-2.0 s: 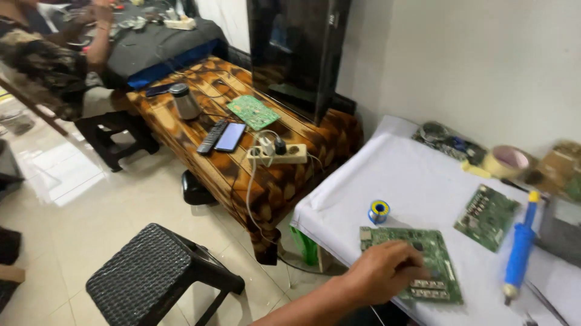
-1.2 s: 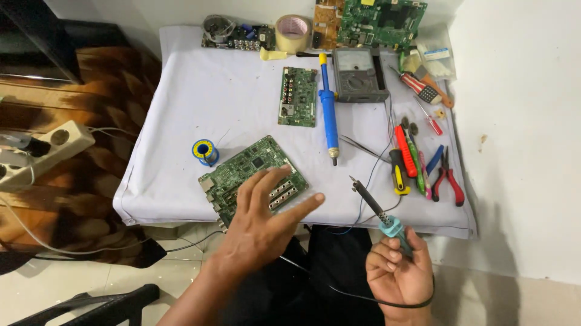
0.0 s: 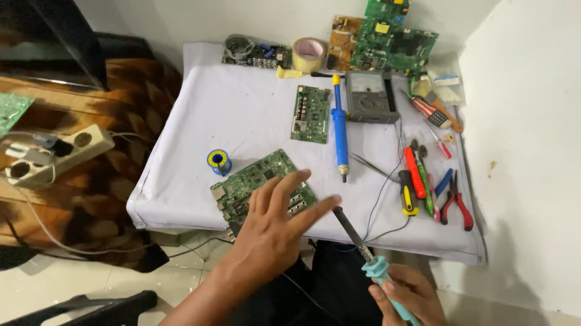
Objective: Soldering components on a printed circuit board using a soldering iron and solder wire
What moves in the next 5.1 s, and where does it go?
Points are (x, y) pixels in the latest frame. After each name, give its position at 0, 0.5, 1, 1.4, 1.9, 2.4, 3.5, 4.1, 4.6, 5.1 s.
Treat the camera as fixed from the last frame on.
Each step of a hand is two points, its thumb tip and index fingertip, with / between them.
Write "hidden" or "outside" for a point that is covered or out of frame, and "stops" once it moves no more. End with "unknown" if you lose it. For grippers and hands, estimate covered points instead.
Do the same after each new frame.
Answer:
teal-handled soldering iron: (373, 265) (353, 271) (364, 223) (346, 208) (352, 203) (356, 199) (336, 208) stops
left hand: (280, 214)/(318, 194) (264, 204)/(270, 194) (216, 168)/(207, 177) (205, 156)/(203, 167) (214, 164)/(200, 142) (216, 169)/(197, 147) (220, 165)/(206, 146) stops
right hand: (374, 290)/(384, 279) (360, 300)/(363, 290) (372, 242)/(378, 231) (354, 216)/(359, 211) unknown

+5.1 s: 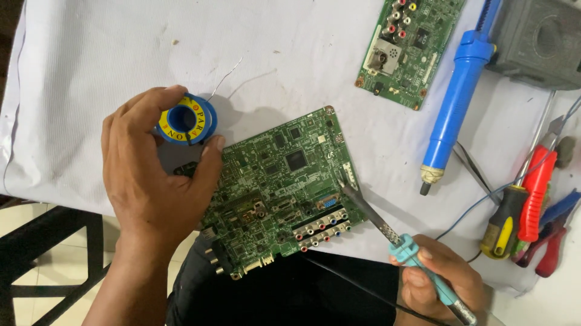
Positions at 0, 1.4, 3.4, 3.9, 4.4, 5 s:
teal-handled soldering iron: (403, 248) (407, 243) (520, 289) (425, 254) stops
left hand: (213, 136)/(175, 95) (213, 134)/(178, 96) (206, 148)/(171, 109) (198, 141)/(172, 100) (205, 136)/(179, 92) (202, 137)/(181, 92)
right hand: (420, 265)/(419, 248) (424, 265)/(427, 247) (563, 324)/(542, 311) (441, 276)/(447, 262) stops

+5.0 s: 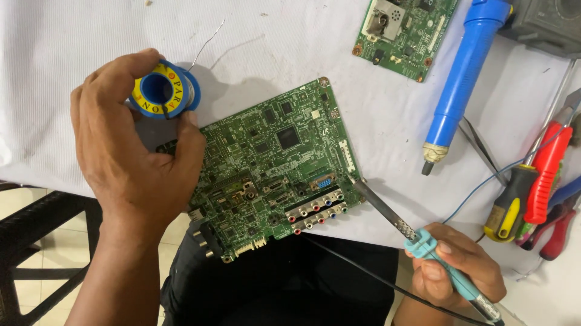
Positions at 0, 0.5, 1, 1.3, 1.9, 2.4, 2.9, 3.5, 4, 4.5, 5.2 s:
teal-handled soldering iron: (419, 244) (417, 242) (415, 243) (416, 241) (414, 241) (414, 240) (417, 240) (413, 238) (410, 239) (412, 237) (436, 218)
blue and yellow solder wire spool: (163, 90) (163, 89) (161, 91) (162, 91) (161, 91) (161, 91) (161, 90) (160, 91) (160, 91) (164, 90) (139, 90)
left hand: (180, 117)/(150, 65) (182, 118)/(148, 66) (181, 116)/(148, 64) (180, 116)/(148, 66) (181, 118)/(148, 64) (180, 118)/(147, 65) (179, 117)/(147, 64) (178, 116)/(145, 65) (178, 118)/(146, 65) (181, 118)/(149, 63) (157, 123)/(118, 58)
right hand: (436, 262)/(443, 251) (432, 262)/(441, 250) (431, 260)/(438, 247) (431, 261)/(439, 246) (428, 260)/(435, 247) (427, 259)/(435, 244) (432, 262)/(438, 247) (426, 259)/(433, 242) (425, 256)/(430, 239) (427, 256)/(433, 242) (456, 243)/(451, 232)

